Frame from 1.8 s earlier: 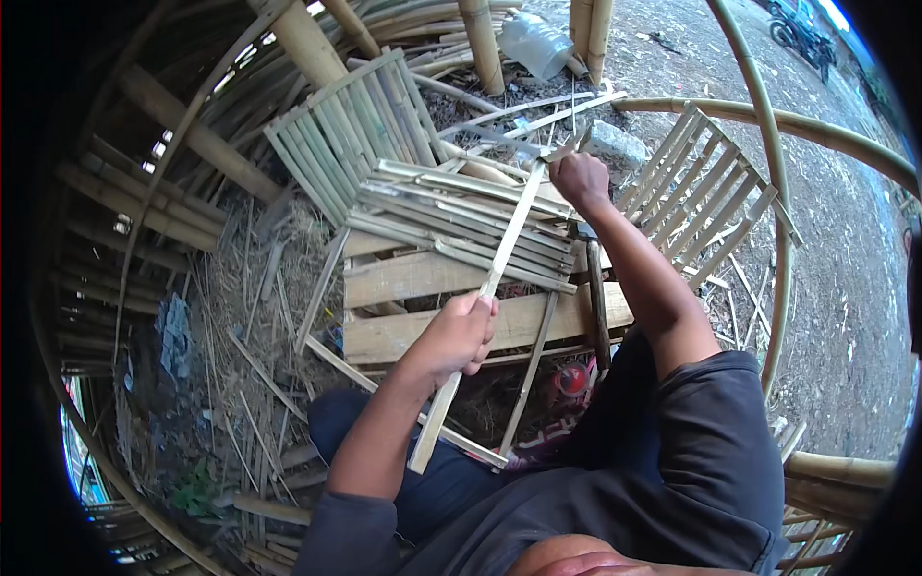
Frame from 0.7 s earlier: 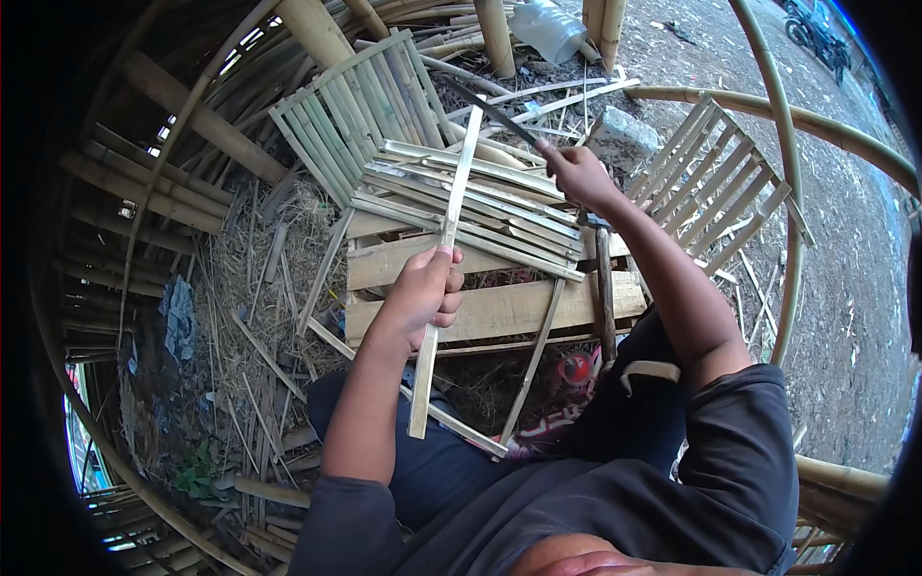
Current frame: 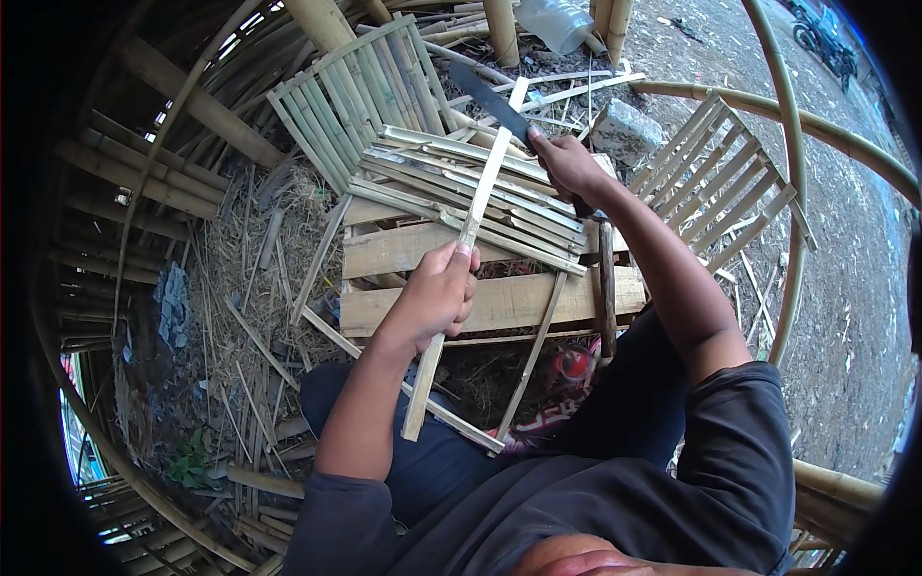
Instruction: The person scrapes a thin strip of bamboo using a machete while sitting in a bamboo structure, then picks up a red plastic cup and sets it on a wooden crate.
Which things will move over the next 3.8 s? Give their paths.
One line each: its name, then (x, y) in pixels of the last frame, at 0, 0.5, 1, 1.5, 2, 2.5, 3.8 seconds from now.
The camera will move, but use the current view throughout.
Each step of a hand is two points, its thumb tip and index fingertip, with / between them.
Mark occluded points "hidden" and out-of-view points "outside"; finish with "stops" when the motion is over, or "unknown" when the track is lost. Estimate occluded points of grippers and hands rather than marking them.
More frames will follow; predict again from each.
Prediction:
thin pale bamboo strip: (465, 245) (452, 256) (464, 255) (451, 257) (456, 255) (467, 255) (344, 238)
machete: (507, 115) (479, 131) (496, 126) (471, 156) (446, 176) (447, 180) (474, 230)
left hand: (469, 244)/(477, 267) (456, 255)/(467, 281) (465, 253)/(475, 279) (455, 256)/(465, 277) (460, 253)/(466, 273) (471, 257)/(478, 276) (350, 232)/(360, 251)
right hand: (527, 133)/(549, 169) (514, 149)/(539, 185) (520, 138)/(546, 187) (502, 158)/(529, 204) (493, 172)/(517, 218) (496, 173)/(517, 229) (500, 238)/(541, 235)

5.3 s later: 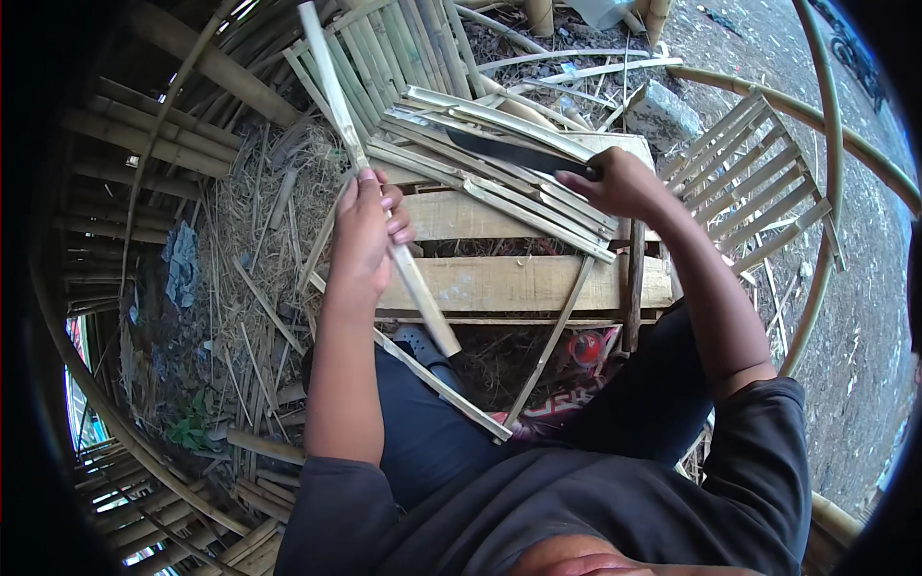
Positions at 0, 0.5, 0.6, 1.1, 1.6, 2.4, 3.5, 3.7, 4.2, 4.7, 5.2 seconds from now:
thin pale bamboo strip: (369, 187) (380, 128) (378, 124) (444, 334) (398, 279) (473, 281) (433, 262) (440, 261) (457, 273) (413, 261) (438, 271)
machete: (526, 157) (471, 170) (488, 162) (527, 257) (514, 142) (500, 190) (460, 183) (503, 131) (485, 140) (538, 128) (446, 201)
left hand: (375, 172)/(392, 184) (443, 178)/(452, 150) (430, 190)/(447, 163) (487, 259)/(506, 283) (422, 193)/(466, 214) (477, 232)/(489, 234) (446, 223)/(457, 239) (455, 224)/(465, 240) (470, 240)/(479, 257) (424, 233)/(433, 248) (453, 236)/(459, 255)
right hand: (564, 189)/(602, 202) (520, 233)/(536, 226) (542, 223)/(559, 214) (584, 243)/(579, 224) (565, 192)/(549, 156) (512, 209)/(540, 218) (521, 170)/(528, 174) (560, 139)/(564, 143) (555, 140)/(557, 146) (546, 130)/(576, 161) (488, 208)/(525, 200)

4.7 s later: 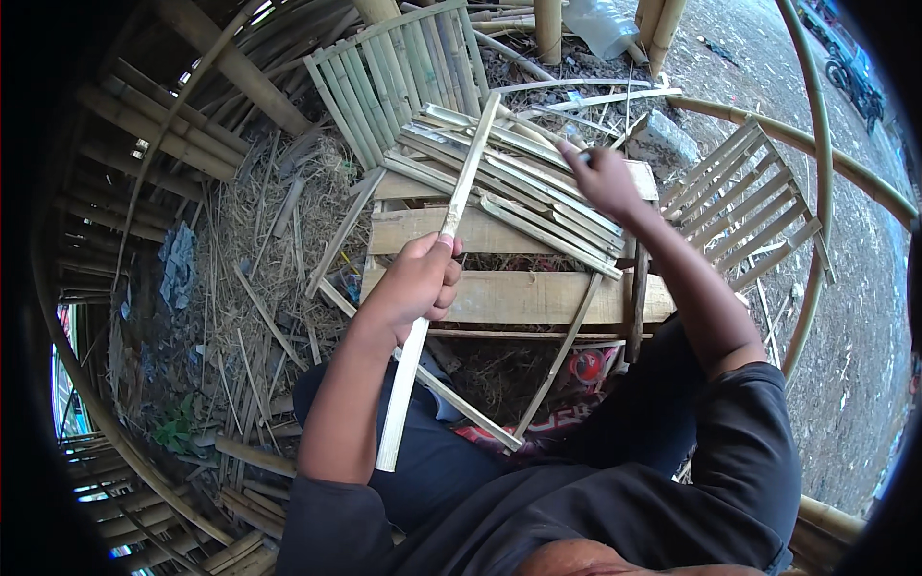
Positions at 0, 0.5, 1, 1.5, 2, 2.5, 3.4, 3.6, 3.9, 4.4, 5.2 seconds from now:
thin pale bamboo strip: (438, 266) (460, 278) (477, 269) (481, 272) (499, 288) (442, 269) (477, 302) (478, 298) (483, 292) (485, 292) (470, 273)
machete: (555, 151) (467, 214) (511, 135) (497, 149) (521, 141) (655, 118) (513, 150) (515, 141) (537, 122) (546, 114) (676, 154)
left hand: (450, 240)/(458, 255) (478, 246)/(481, 265) (493, 237)/(501, 256) (497, 246)/(505, 265) (517, 266)/(524, 284) (455, 250)/(464, 266) (495, 277)/(502, 293) (495, 272)/(503, 286) (499, 266)/(506, 284) (506, 261)/(514, 275) (485, 260)/(492, 276)
right hand: (562, 153)/(588, 184) (507, 222)/(540, 218) (547, 152)/(580, 158) (545, 162)/(572, 179) (580, 136)/(588, 151) (656, 122)/(662, 152) (542, 162)/(573, 175) (548, 156)/(579, 164) (565, 142)/(594, 151) (572, 135)/(599, 146) (665, 147)/(676, 168)

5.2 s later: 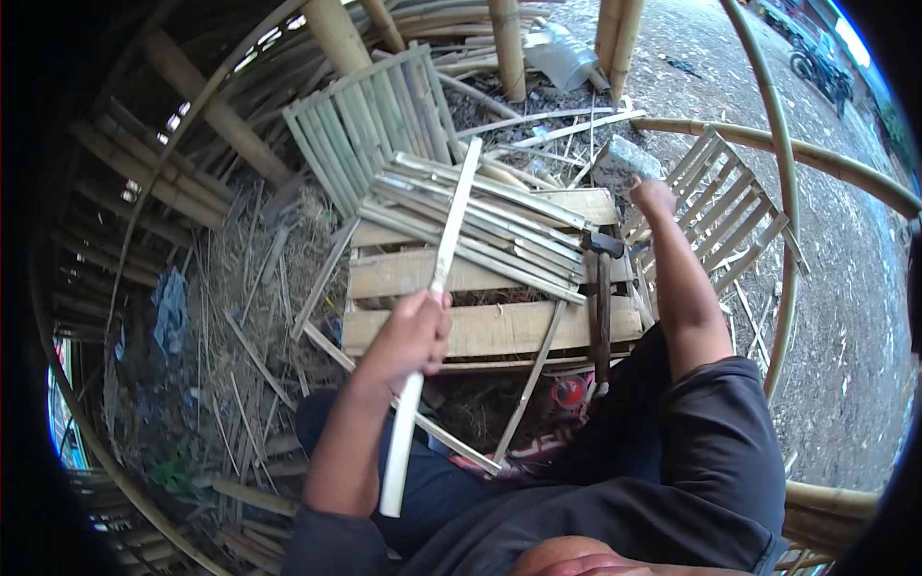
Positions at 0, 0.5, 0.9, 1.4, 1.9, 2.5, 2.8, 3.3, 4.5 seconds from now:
thin pale bamboo strip: (431, 310) (426, 297) (434, 308) (423, 298) (435, 304) (449, 311) (463, 320) (463, 322) (445, 291)
machete: (635, 176) (471, 207) (435, 243) (536, 154) (475, 186) (458, 205) (473, 190) (481, 173) (450, 207)
left hand: (443, 297)/(451, 311) (438, 276)/(448, 290) (451, 286)/(455, 303) (433, 281)/(441, 297) unknown
right hand: (624, 170)/(637, 189) (491, 216)/(519, 237) (480, 237)/(505, 240) (539, 155)/(555, 186) (509, 198)/(535, 201) (513, 190)/(529, 203) (521, 186)/(530, 203) (530, 185)/(539, 201) (503, 207)/(525, 218)

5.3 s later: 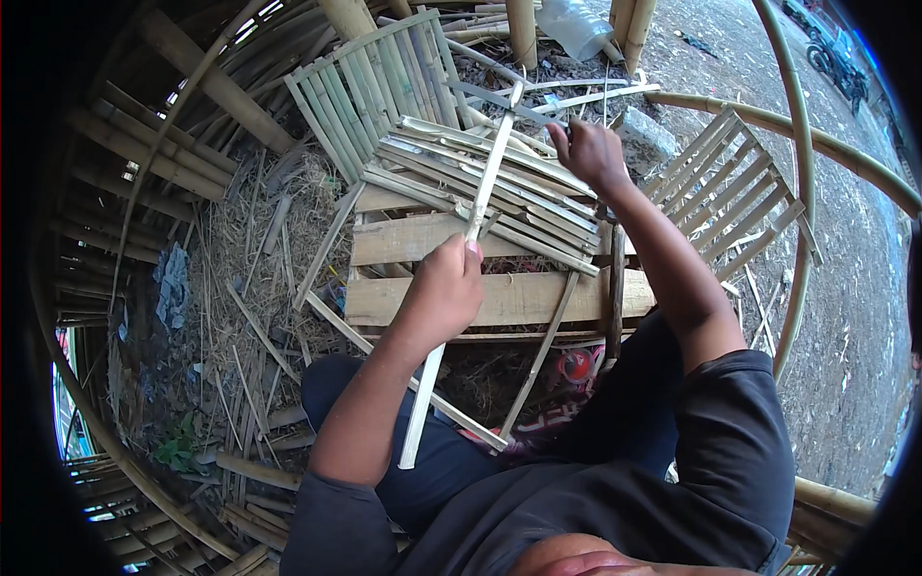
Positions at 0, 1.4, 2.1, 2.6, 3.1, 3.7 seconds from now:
thin pale bamboo strip: (464, 265) (458, 263) (428, 271) (452, 257) (473, 259) (483, 278)
machete: (516, 109) (443, 216) (546, 122) (445, 205) (432, 226) (535, 96)
left hand: (476, 245)/(473, 264) (471, 242)/(480, 259) (445, 248)/(455, 265) (465, 245)/(472, 265) (487, 237)/(494, 257) (488, 242)/(497, 258)
right hand: (548, 131)/(572, 145) (491, 225)/(523, 224) (566, 116)/(575, 150) (493, 209)/(525, 211) (488, 237)/(525, 235) (545, 127)/(574, 148)

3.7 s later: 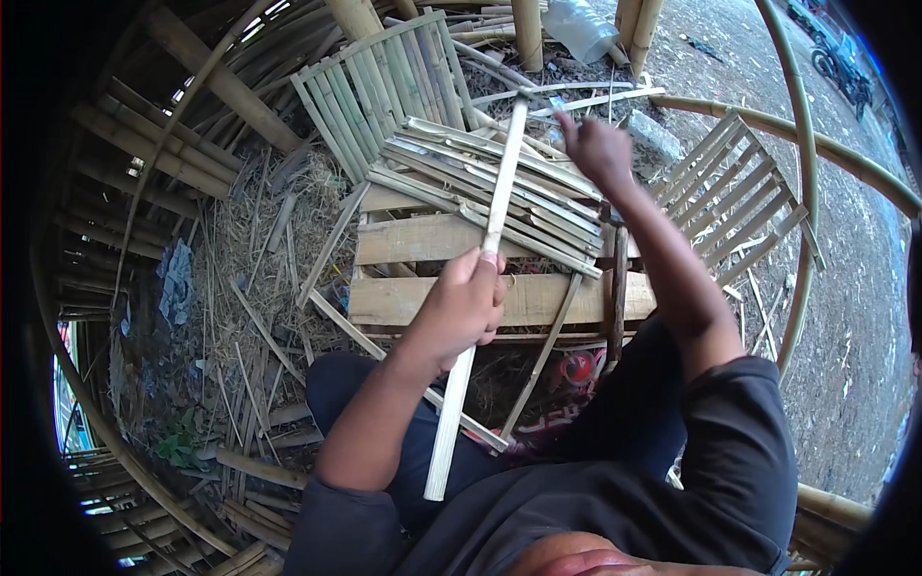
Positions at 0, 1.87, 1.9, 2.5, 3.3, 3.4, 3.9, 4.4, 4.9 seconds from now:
thin pale bamboo strip: (483, 281) (462, 253) (464, 258) (458, 259) (470, 276) (466, 276) (474, 285) (460, 269) (466, 277)
machete: (536, 98) (440, 207) (433, 214) (460, 175) (448, 219) (450, 208) (597, 95) (440, 223) (554, 123)
left hand: (488, 245)/(497, 261) (470, 252)/(465, 269) (472, 252)/(468, 268) (468, 246)/(464, 261) (479, 244)/(488, 258) (477, 245)/(486, 258) (487, 266)/(495, 281) (474, 244)/(477, 260) (478, 253)/(488, 268)
right hand: (546, 130)/(575, 151) (502, 197)/(529, 203) (494, 211)/(524, 213) (502, 169)/(528, 170) (497, 220)/(524, 213) (498, 211)/(525, 205) (609, 112)/(620, 142) (489, 227)/(513, 224) (570, 123)/(585, 154)

